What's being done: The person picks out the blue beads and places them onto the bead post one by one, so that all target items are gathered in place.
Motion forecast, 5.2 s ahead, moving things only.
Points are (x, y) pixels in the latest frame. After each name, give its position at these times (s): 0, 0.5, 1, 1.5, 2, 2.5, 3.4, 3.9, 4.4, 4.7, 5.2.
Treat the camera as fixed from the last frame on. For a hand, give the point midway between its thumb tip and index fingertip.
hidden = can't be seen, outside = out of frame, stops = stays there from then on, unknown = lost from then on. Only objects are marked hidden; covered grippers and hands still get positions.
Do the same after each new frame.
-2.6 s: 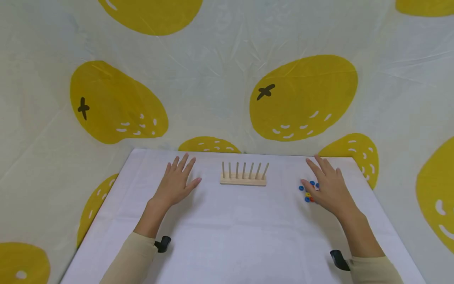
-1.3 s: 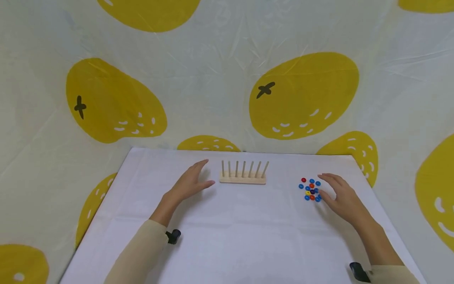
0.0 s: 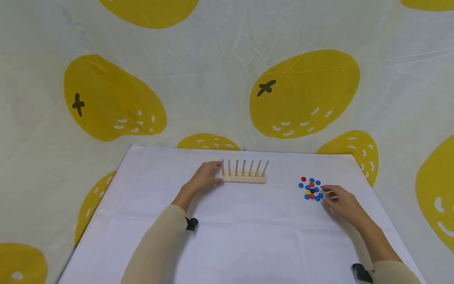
blue bead: (321, 196) (321, 196) (321, 195) (321, 195) (321, 196) (323, 192) (305, 177) (287, 170) (262, 162) (251, 163) (235, 158)
right hand: (327, 195) (326, 197) (326, 198) (326, 198) (326, 198) (327, 194) (310, 179) (292, 171) (267, 165) (254, 165) (239, 161)

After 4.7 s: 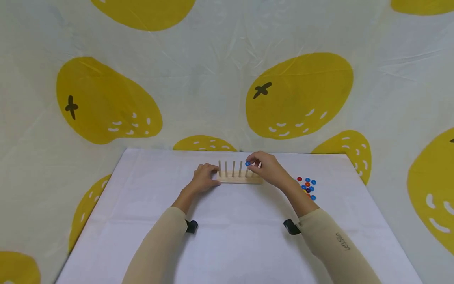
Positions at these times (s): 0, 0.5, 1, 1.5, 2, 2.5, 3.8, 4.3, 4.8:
blue bead: (248, 164) (232, 159) (223, 159) (220, 159) (219, 161) (219, 162) (220, 175) stops
right hand: (252, 166) (236, 162) (227, 161) (224, 162) (223, 164) (223, 164) (235, 161) (265, 165) (289, 175)

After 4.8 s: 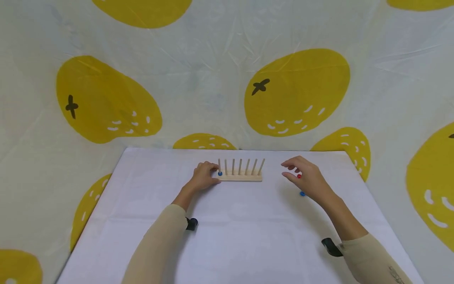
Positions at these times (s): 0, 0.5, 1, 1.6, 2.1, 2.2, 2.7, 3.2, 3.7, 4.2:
blue bead: (313, 194) (313, 194) (313, 194) (313, 194) (313, 195) (313, 195) (314, 194) (316, 190) (308, 179) (291, 172)
right hand: (288, 171) (312, 185) (320, 192) (318, 197) (318, 197) (317, 197) (318, 198) (320, 193) (314, 183) (297, 175)

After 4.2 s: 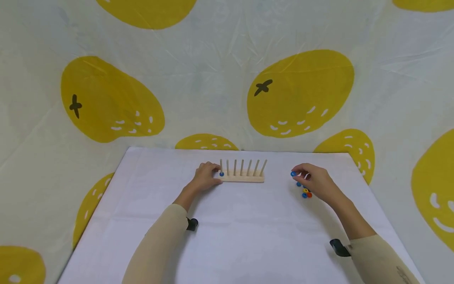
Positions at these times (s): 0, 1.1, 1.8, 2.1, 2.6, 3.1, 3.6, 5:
blue bead: (294, 174) (245, 156) (225, 156) (222, 157) (221, 159) (221, 159) (221, 159) (221, 172)
right hand: (299, 177) (249, 158) (229, 158) (226, 159) (224, 160) (224, 161) (224, 162) (237, 162)

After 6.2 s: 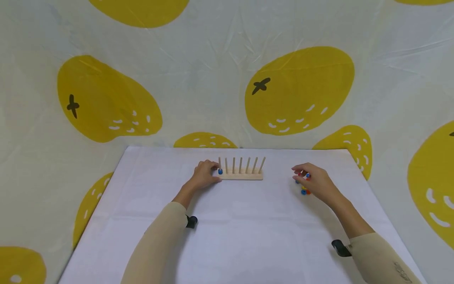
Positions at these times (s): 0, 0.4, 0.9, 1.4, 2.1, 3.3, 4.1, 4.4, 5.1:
blue bead: (304, 192) (304, 192) (304, 192) (303, 191) (301, 192) (294, 182) (269, 166) (256, 160) (235, 155)
right hand: (299, 175) (311, 185) (310, 191) (308, 193) (305, 195) (299, 183) (273, 168) (261, 163) (238, 157)

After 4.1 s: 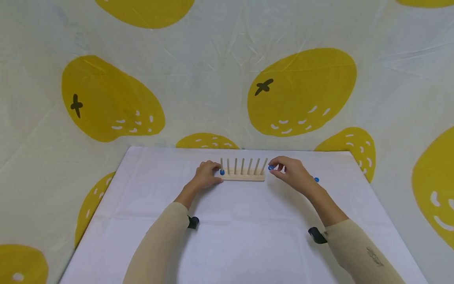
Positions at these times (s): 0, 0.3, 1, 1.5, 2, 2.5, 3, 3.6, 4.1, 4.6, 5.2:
blue bead: (271, 167) (258, 161) (237, 155) (226, 154) (222, 157) (222, 158) (221, 159) (222, 169) stops
right hand: (275, 170) (263, 163) (240, 158) (229, 156) (225, 159) (225, 160) (225, 160) (225, 159) (225, 159) (232, 160) (257, 165)

